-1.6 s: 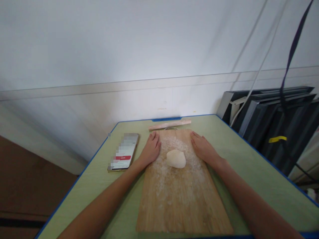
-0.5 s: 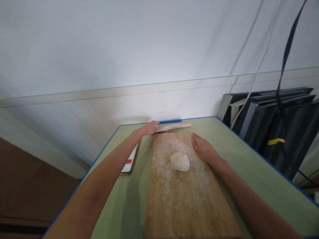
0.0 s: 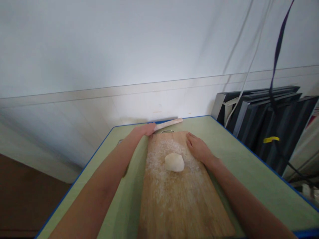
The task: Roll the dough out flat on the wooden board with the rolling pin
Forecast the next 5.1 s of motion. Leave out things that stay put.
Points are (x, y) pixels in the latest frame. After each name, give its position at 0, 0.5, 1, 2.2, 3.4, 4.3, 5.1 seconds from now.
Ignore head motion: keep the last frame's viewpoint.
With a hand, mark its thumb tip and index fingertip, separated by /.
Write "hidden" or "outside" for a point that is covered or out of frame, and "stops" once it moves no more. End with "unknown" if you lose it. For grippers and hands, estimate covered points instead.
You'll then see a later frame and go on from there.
wooden rolling pin: (162, 122) (154, 112) (159, 141) (163, 150) (171, 156) (171, 154) (172, 157)
right hand: (188, 140)/(185, 135) (188, 140)/(185, 136) (188, 141)/(184, 138) (187, 143)/(180, 135) (197, 156)/(195, 156) (197, 158)/(194, 159) (195, 157)/(195, 155)

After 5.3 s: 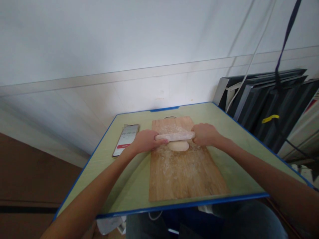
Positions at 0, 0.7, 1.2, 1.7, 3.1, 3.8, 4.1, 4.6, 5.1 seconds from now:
left hand: (168, 140)/(155, 143) (166, 135)/(155, 142) (166, 142)/(155, 140) (165, 148)/(156, 144) (167, 145)/(155, 145) (158, 134)/(154, 139) (159, 131)/(156, 135) stops
right hand: (195, 138)/(195, 137) (197, 139)/(196, 141) (197, 139)/(194, 138) (199, 140)/(194, 138) (194, 141)/(194, 139) (193, 137)/(190, 137) (192, 136)/(188, 135) stops

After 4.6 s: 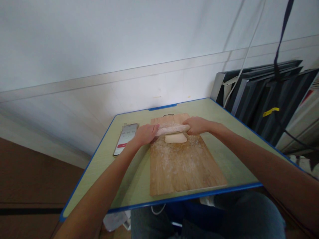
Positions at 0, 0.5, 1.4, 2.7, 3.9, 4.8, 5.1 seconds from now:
right hand: (190, 132)/(186, 131) (189, 133)/(187, 132) (194, 142)/(189, 139) (181, 125)/(186, 127) unknown

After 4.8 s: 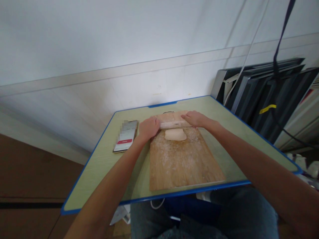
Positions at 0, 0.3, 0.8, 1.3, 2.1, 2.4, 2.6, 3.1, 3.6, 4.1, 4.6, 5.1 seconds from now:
wooden rolling pin: (172, 125) (172, 124) (173, 125) (172, 126) (171, 129) (172, 134) (172, 134) (171, 135) (172, 135) (173, 137) stops
left hand: (157, 120)/(155, 123) (157, 120)/(155, 123) (157, 120)/(155, 124) (157, 121)/(156, 124) (159, 129)/(154, 131) (156, 128)/(150, 139) (156, 127)/(149, 137) (155, 129)/(151, 138) (155, 129)/(150, 140) (155, 129)/(150, 141) (155, 131)/(151, 140) (155, 132)/(151, 143)
right hand: (182, 116)/(185, 120) (183, 116)/(185, 120) (183, 116)/(185, 120) (184, 117)/(187, 123) (187, 119)/(191, 127) (187, 125)/(195, 136) (187, 125)/(193, 135) (188, 126)/(193, 136) (188, 126)/(197, 138) (188, 128)/(197, 139) (189, 129)/(197, 140) (189, 131)/(196, 143)

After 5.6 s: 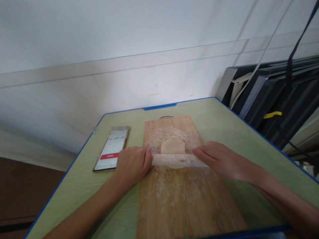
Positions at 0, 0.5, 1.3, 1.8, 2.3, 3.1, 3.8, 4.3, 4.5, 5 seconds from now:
wooden rolling pin: (173, 160) (172, 162) (180, 130) (179, 131) (172, 137) (170, 152) (169, 155) (168, 150) (170, 152) (170, 146)
piece of pale dough: (173, 150) (173, 150) (174, 149) (172, 144) stops
left hand: (150, 148)/(143, 162) (149, 148)/(144, 159) (166, 158)/(174, 146) (170, 158)/(168, 138) (146, 149)/(150, 133) (145, 143)/(138, 154) (144, 146)/(138, 158) (144, 145)/(142, 149) (146, 146)/(142, 151) (150, 142)/(147, 144)
right hand: (193, 150)/(201, 165) (190, 157)/(201, 170) (193, 139)/(201, 155) (191, 139)/(198, 154) (189, 146)/(200, 156) (191, 144)/(198, 155) (190, 146)/(199, 157) (188, 140)/(195, 149) (190, 141)/(194, 149) (187, 135)/(191, 142)

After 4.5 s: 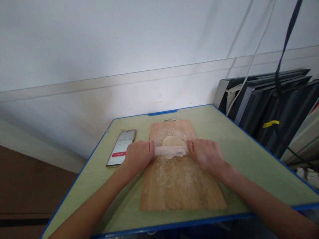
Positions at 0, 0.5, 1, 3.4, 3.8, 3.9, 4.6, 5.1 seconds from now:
wooden rolling pin: (171, 151) (171, 146) (171, 146) (172, 134) (172, 136) (172, 137) (172, 141) (172, 136)
left hand: (151, 145)/(147, 150) (154, 142)/(152, 145) (158, 138)/(153, 146) (162, 127)/(159, 130) (161, 129)/(158, 131) (161, 131)/(158, 133) (163, 134)/(159, 138) (163, 129)/(161, 130)
right hand: (188, 141)/(193, 149) (185, 136)/(190, 143) (185, 136)/(189, 142) unknown

